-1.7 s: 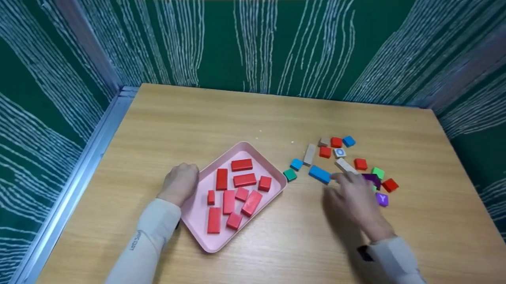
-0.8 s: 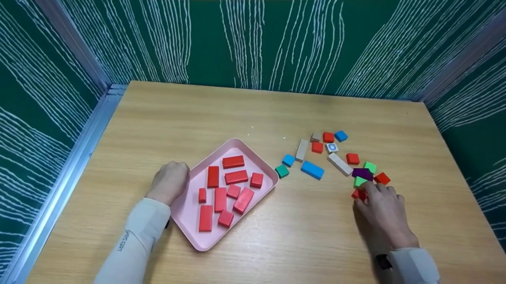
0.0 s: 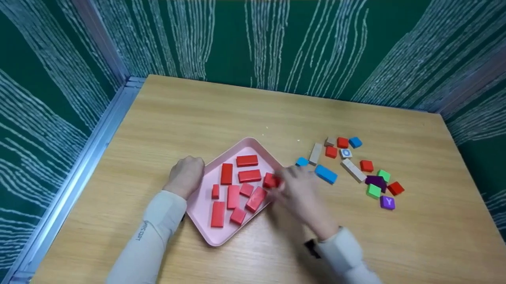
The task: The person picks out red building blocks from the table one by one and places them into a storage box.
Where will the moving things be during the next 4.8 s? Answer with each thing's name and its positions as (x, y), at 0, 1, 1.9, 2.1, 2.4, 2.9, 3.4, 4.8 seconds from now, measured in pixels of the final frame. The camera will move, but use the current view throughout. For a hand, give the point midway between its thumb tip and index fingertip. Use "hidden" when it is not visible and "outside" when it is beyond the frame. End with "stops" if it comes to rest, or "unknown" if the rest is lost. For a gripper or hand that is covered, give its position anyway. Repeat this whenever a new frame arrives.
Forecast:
small red square block: (274, 181) (201, 216) stops
small red square block: (395, 189) (395, 189) (395, 189) (396, 189) (398, 189) (395, 189) (379, 174) (265, 169)
right hand: (282, 183) (211, 210) (346, 178) (381, 182) (407, 188) (406, 189) (387, 174) (283, 160)

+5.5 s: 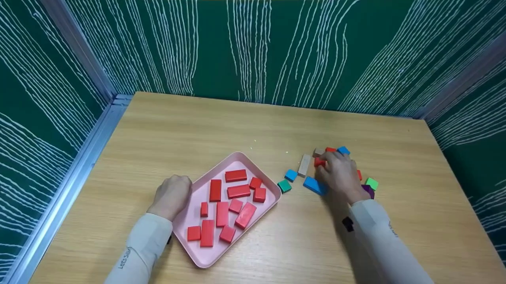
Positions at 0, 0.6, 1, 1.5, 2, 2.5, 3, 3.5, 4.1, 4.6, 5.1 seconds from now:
small red square block: (319, 162) (316, 163) (284, 159) (221, 179) (202, 196) stops
small red square block: (360, 175) (360, 175) (360, 175) (360, 175) (360, 175) (360, 175) (356, 175) (353, 175) (324, 168) (233, 189) (193, 210)
right hand: (328, 161) (325, 160) (294, 158) (229, 179) (214, 192) (254, 171) (345, 163) (362, 171) (331, 166) (243, 187) (204, 208)

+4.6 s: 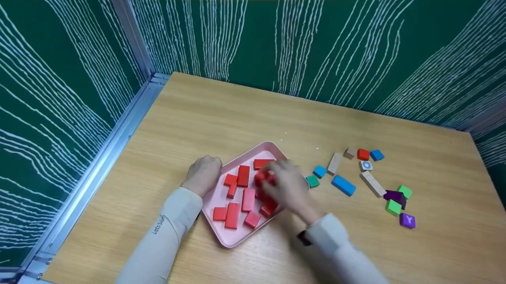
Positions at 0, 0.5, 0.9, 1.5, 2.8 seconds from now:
small red square block: (261, 177) (219, 192) stops
right hand: (272, 176) (231, 191) (241, 187) (326, 151) unknown

